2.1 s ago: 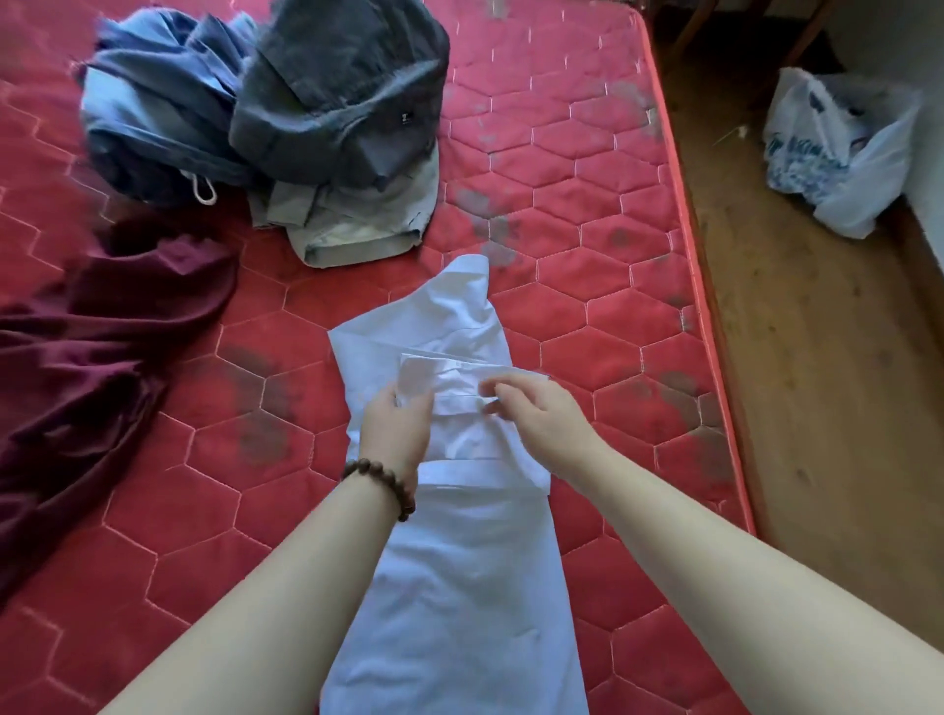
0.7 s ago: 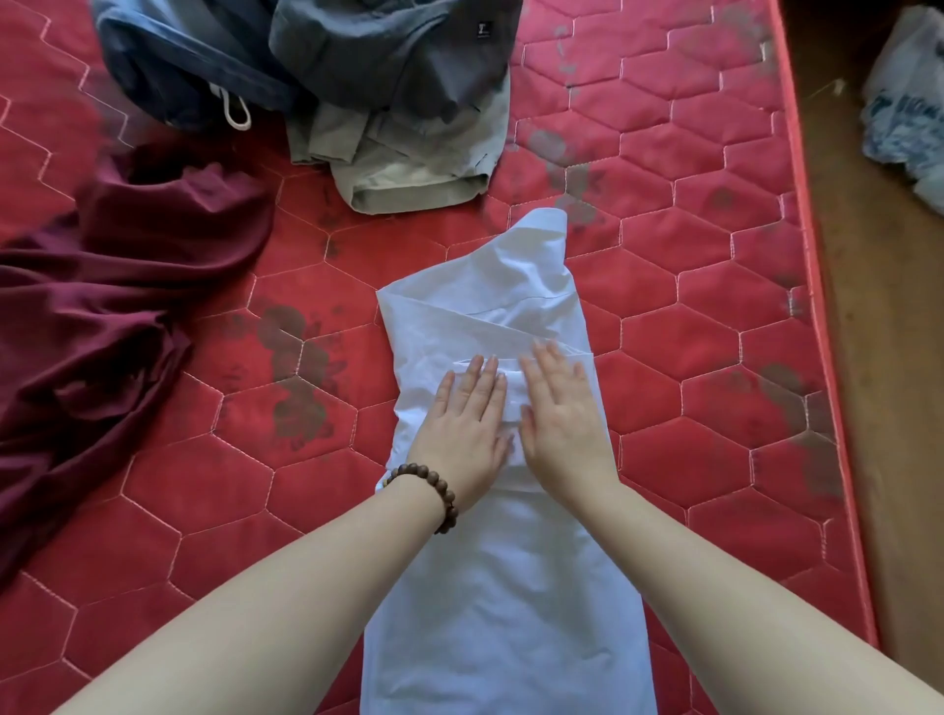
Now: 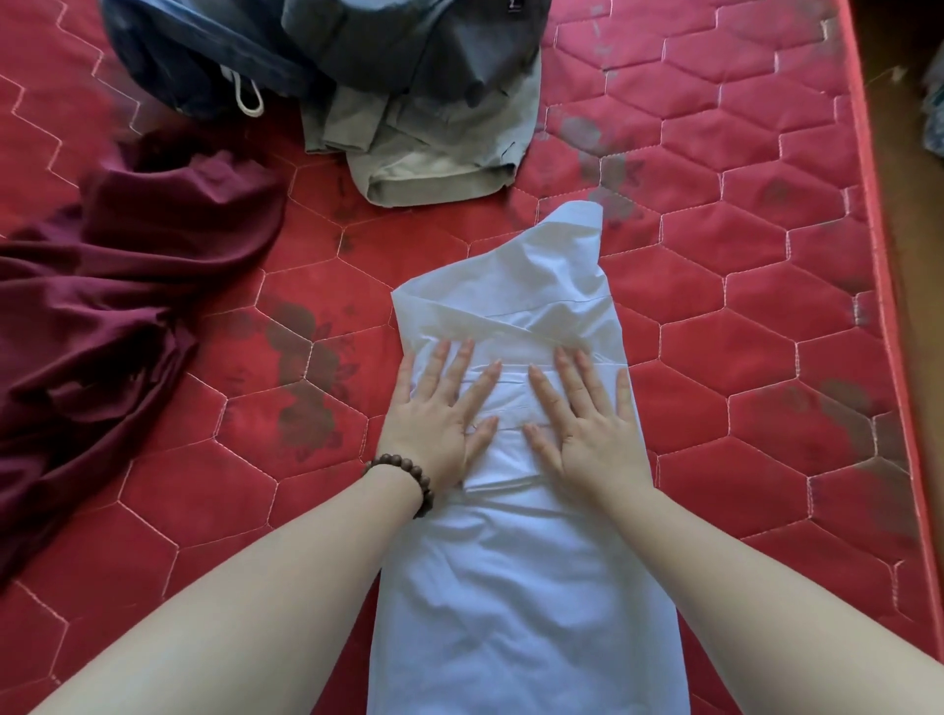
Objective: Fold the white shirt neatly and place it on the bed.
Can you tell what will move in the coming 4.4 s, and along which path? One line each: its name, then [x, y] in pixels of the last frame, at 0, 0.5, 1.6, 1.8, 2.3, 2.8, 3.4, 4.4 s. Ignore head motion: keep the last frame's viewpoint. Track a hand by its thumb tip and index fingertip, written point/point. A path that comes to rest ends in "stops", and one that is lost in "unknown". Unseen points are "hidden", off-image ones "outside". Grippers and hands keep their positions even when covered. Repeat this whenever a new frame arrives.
white shirt: [516, 494] [521, 496] [521, 533] [519, 536] [523, 573] [521, 648] [523, 674] [532, 530]
left hand: [493, 412]/[494, 356] [445, 322]/[445, 295] [474, 490]/[430, 418] [487, 498]/[456, 427] [495, 562]/[460, 488] outside outside [407, 602]/[412, 594]
right hand: [529, 425]/[536, 371] [582, 369]/[608, 368] [549, 470]/[552, 405] [527, 458]/[528, 396] [543, 538]/[559, 462] outside outside [658, 609]/[654, 599]

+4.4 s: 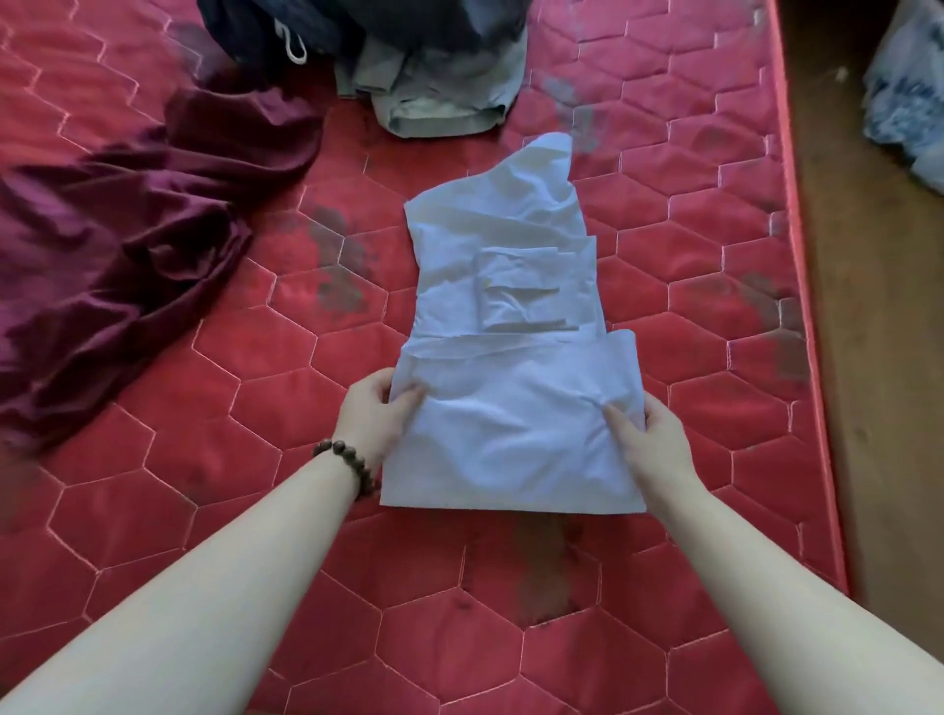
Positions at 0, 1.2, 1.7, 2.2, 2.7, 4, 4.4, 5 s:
white shirt: [513, 346] [505, 341] [507, 346] [505, 355] [511, 339] [492, 331] stops
left hand: [422, 389]/[424, 395] [464, 415]/[464, 372] [369, 431]/[421, 417] [357, 451]/[431, 431] [400, 316]/[385, 364] [414, 430]/[398, 419] [367, 413]/[369, 415] [391, 412]/[394, 420]
right hand: [605, 407]/[603, 402] [530, 417]/[532, 376] [672, 452]/[615, 407] [648, 474]/[584, 457] [616, 322]/[639, 370] [593, 404]/[596, 408] [608, 390]/[609, 408] [603, 391]/[605, 412]

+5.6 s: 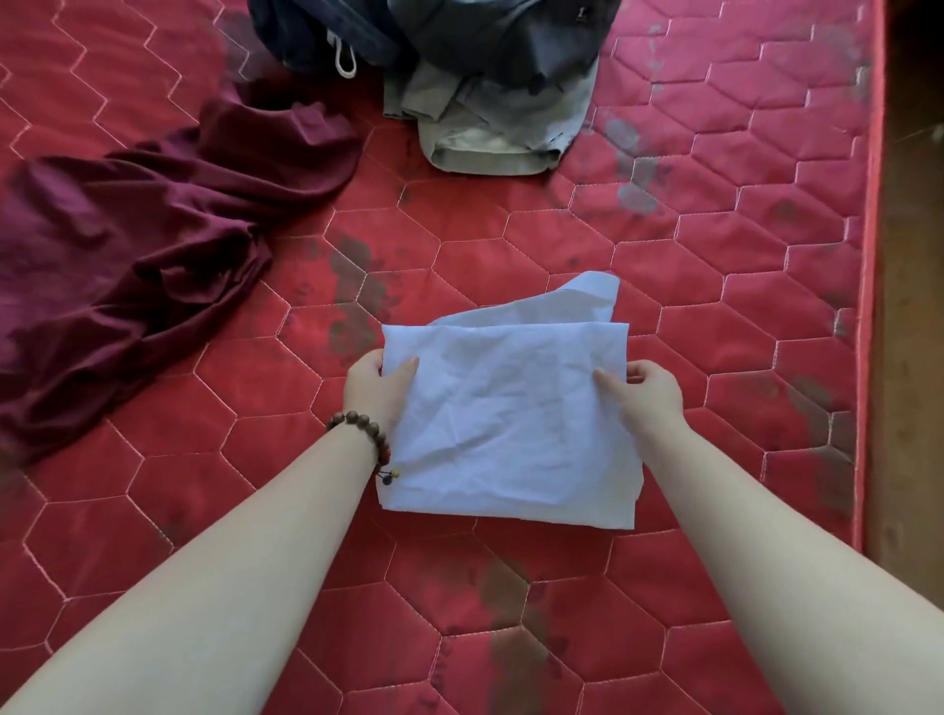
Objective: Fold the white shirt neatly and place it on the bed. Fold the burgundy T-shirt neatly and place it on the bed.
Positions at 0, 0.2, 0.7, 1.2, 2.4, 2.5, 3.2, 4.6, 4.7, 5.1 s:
white shirt: [509, 413] [513, 404] [509, 408] [510, 407] [527, 410] [555, 424] [655, 487] [557, 419] stops
burgundy T-shirt: [155, 258] [155, 258] [155, 258] [155, 258] [155, 258] [155, 258] [155, 258] [155, 258] [155, 258] [191, 301]
left hand: [413, 359]/[407, 376] [416, 334]/[401, 357] [507, 392]/[499, 342] [478, 355]/[469, 322] [483, 437]/[478, 383] [509, 451]/[509, 394] [647, 489]/[650, 427] [131, 330]/[88, 255] [130, 324]/[83, 246] [113, 368]/[145, 318]
right hand: [598, 367]/[608, 374] [609, 349]/[617, 365] [518, 396]/[523, 350] [544, 368]/[547, 329] [573, 421]/[601, 381] [601, 437]/[631, 397] [684, 489]/[705, 443] [204, 331]/[221, 267] [163, 311]/[152, 224] [169, 325]/[178, 315]

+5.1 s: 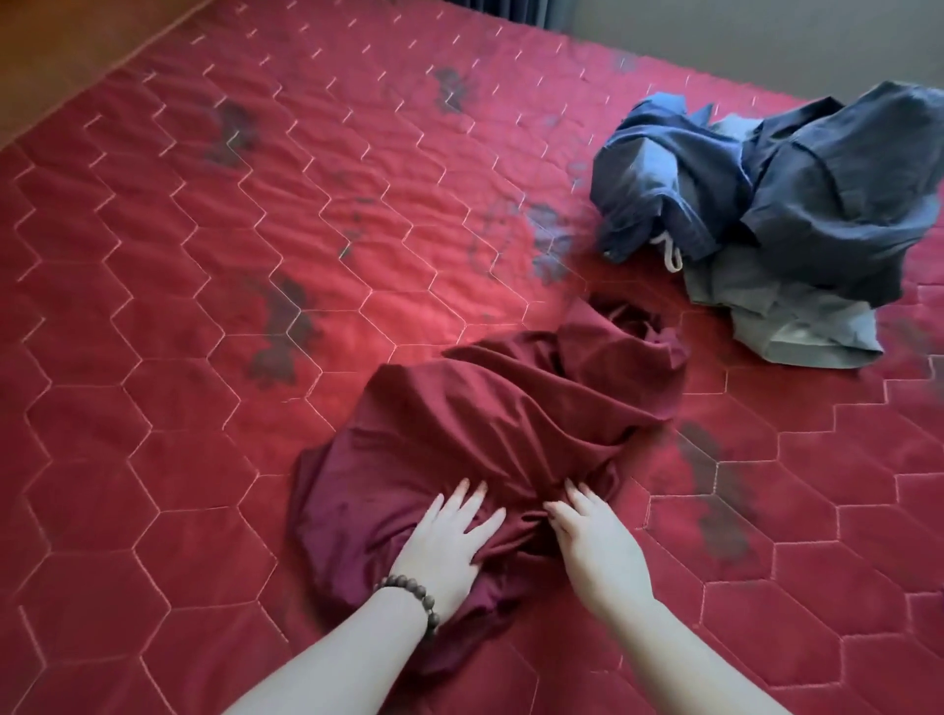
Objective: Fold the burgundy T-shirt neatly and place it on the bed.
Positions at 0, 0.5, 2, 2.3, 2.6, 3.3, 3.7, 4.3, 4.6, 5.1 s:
burgundy T-shirt: [479, 457] [477, 590] hidden hidden hidden hidden hidden hidden hidden hidden
left hand: [471, 550]/[505, 497] outside/[488, 687] unknown
right hand: [551, 513]/[539, 496] outside unknown

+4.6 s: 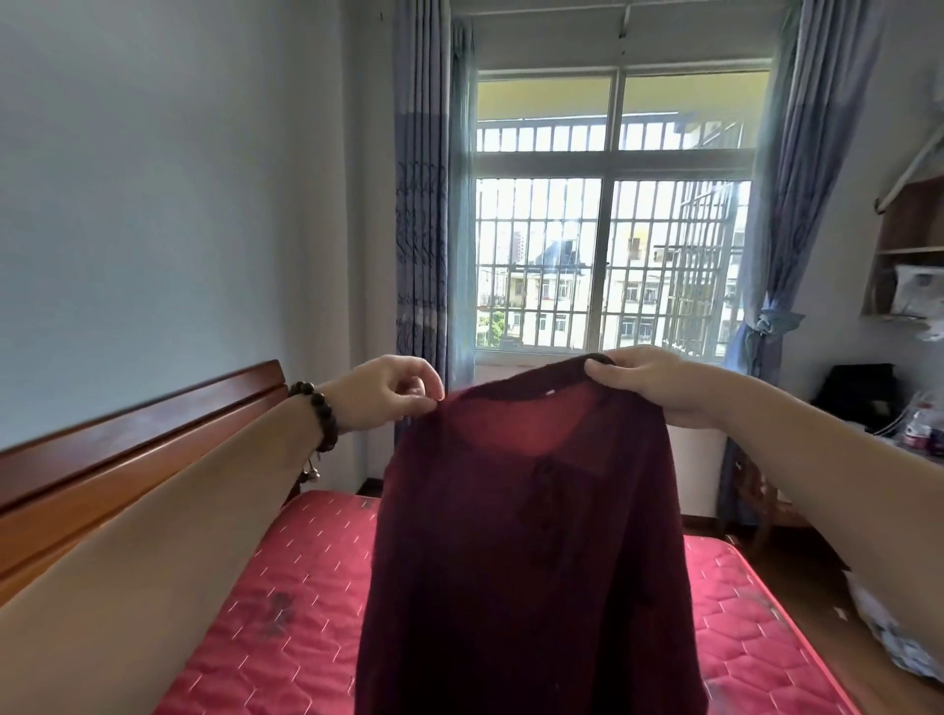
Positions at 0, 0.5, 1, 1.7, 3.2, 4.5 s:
burgundy T-shirt: [531, 545] [641, 586] [627, 569] [530, 569] outside outside
left hand: [434, 409]/[441, 400] [566, 492]/[567, 447] [563, 421]/[566, 447] [453, 465]/[468, 454] [366, 593]/[389, 619] outside
right hand: [579, 374]/[575, 397] [563, 384]/[570, 391] [684, 414]/[659, 406] [599, 402]/[590, 411] [806, 652]/[808, 667] [491, 698]/outside

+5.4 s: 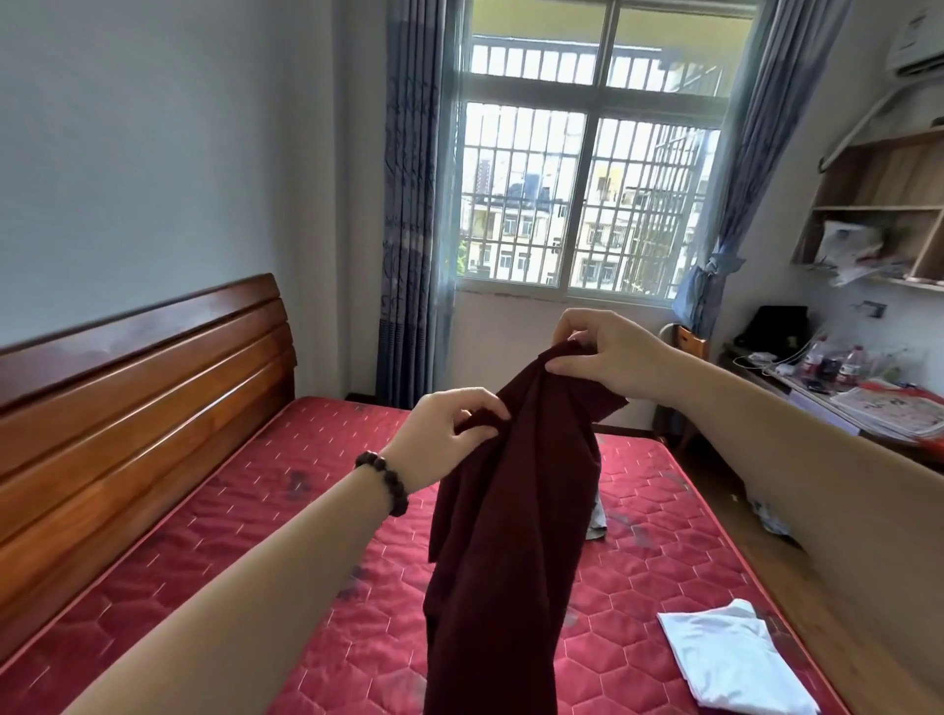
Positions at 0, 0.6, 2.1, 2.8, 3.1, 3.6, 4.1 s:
burgundy T-shirt: [513, 531] [518, 517] [497, 506] [552, 458] [545, 442] [493, 432] [505, 446]
left hand: [490, 430]/[509, 419] [498, 462]/[482, 462] [475, 447]/[462, 451] [478, 454]/[476, 454] [457, 453]/[456, 456] [409, 432]/[407, 429] [399, 447]/[395, 443]
right hand: [545, 366]/[556, 356] [537, 346]/[547, 337] [562, 357]/[548, 366] [589, 368]/[578, 351] [582, 353]/[578, 346] [566, 367]/[566, 363] [581, 388]/[583, 385]

